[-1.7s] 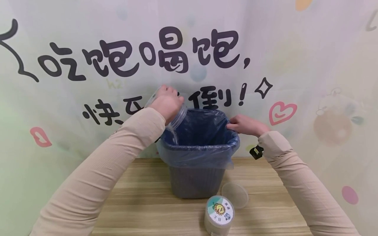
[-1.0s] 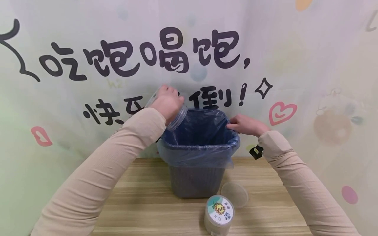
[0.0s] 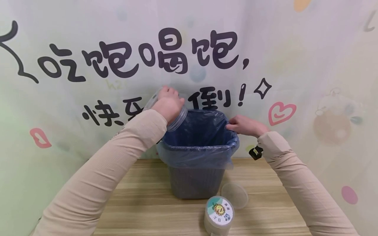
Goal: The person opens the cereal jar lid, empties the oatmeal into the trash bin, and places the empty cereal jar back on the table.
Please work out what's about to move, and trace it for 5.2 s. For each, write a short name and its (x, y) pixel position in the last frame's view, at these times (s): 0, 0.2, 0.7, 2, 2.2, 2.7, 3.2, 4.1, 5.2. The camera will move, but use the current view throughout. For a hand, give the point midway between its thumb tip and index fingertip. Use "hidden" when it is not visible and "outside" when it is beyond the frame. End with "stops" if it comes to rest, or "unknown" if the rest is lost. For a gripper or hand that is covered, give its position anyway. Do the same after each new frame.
wide clear plastic jar: (167, 110) (167, 110) (168, 110) (169, 111) (169, 110) (169, 111) (170, 111) (174, 108) (179, 109)
left hand: (175, 111) (176, 110) (178, 108) (183, 107) (183, 107) (184, 108) (186, 110) (189, 108) (194, 110)

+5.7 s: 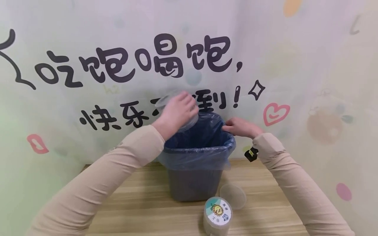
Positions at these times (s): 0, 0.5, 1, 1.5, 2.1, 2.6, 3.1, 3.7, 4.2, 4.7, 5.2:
wide clear plastic jar: (178, 111) (182, 117) (177, 110) (174, 113) (162, 120) (138, 127) (132, 160) (147, 174) (150, 178) stops
left hand: (188, 111) (189, 112) (182, 109) (177, 113) (161, 121) (135, 128) (129, 159) (144, 171) (148, 176) (143, 173) (147, 171)

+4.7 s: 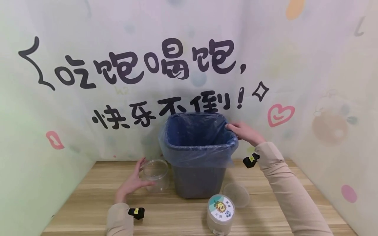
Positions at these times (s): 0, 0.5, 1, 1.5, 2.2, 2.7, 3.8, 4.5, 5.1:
clear plastic oatmeal jar: (220, 222) (220, 222) (220, 222) (220, 222) (220, 222) (220, 222) (208, 209) (192, 202) (189, 200)
round lid with cartoon label: (221, 207) (221, 207) (221, 207) (221, 207) (221, 207) (221, 207) (213, 197) (202, 195) (201, 195)
left hand: (149, 170) (154, 168) (160, 178) (167, 192) (195, 212) (213, 209) (210, 201) (198, 198) (196, 195)
right hand: (225, 129) (226, 127) (234, 133) (232, 157) (228, 167) (227, 170) (226, 184) (203, 193) (197, 196)

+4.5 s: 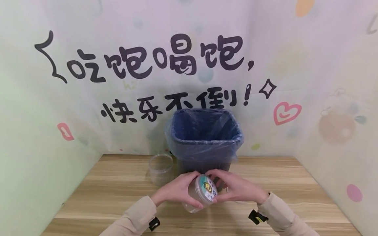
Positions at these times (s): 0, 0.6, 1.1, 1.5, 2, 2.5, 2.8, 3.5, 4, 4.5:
clear plastic oatmeal jar: (197, 196) (194, 194) (191, 192) (191, 191) (190, 196) (188, 198) (187, 199) (185, 204) (174, 201) (163, 198)
round lid with cartoon label: (207, 189) (206, 188) (203, 187) (203, 191) (202, 192) (201, 195) (201, 196) (199, 199) (207, 198) (217, 206)
left hand: (203, 192) (201, 190) (197, 189) (197, 192) (196, 195) (194, 196) (194, 197) (190, 201) (178, 198) (166, 195)
right hand: (208, 187) (202, 190) (202, 189) (198, 184) (196, 192) (196, 198) (197, 201) (196, 206) (204, 205) (211, 210)

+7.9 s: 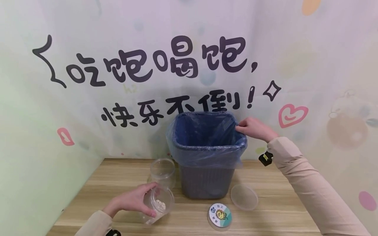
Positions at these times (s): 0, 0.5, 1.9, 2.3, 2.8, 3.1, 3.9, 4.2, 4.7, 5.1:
clear plastic oatmeal jar: (158, 205) (150, 182) (155, 132) (163, 123) (166, 117) (167, 116) (169, 114) (171, 114) (172, 114) (174, 114)
left hand: (158, 200) (153, 180) (157, 129) (165, 121) (170, 117) (172, 116) (175, 116) stops

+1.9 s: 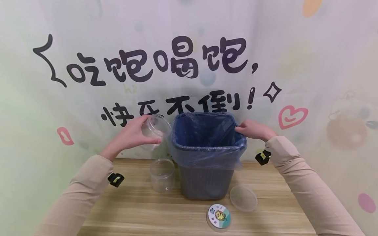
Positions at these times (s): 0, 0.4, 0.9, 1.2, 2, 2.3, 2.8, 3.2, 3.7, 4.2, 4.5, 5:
clear plastic oatmeal jar: (155, 132) (162, 123) (166, 117) (167, 116) (169, 114) (171, 114) (172, 114) (174, 114) (176, 114) stops
left hand: (157, 130) (165, 121) (169, 117) (172, 116) (175, 116) (176, 116) (176, 116) (178, 116) stops

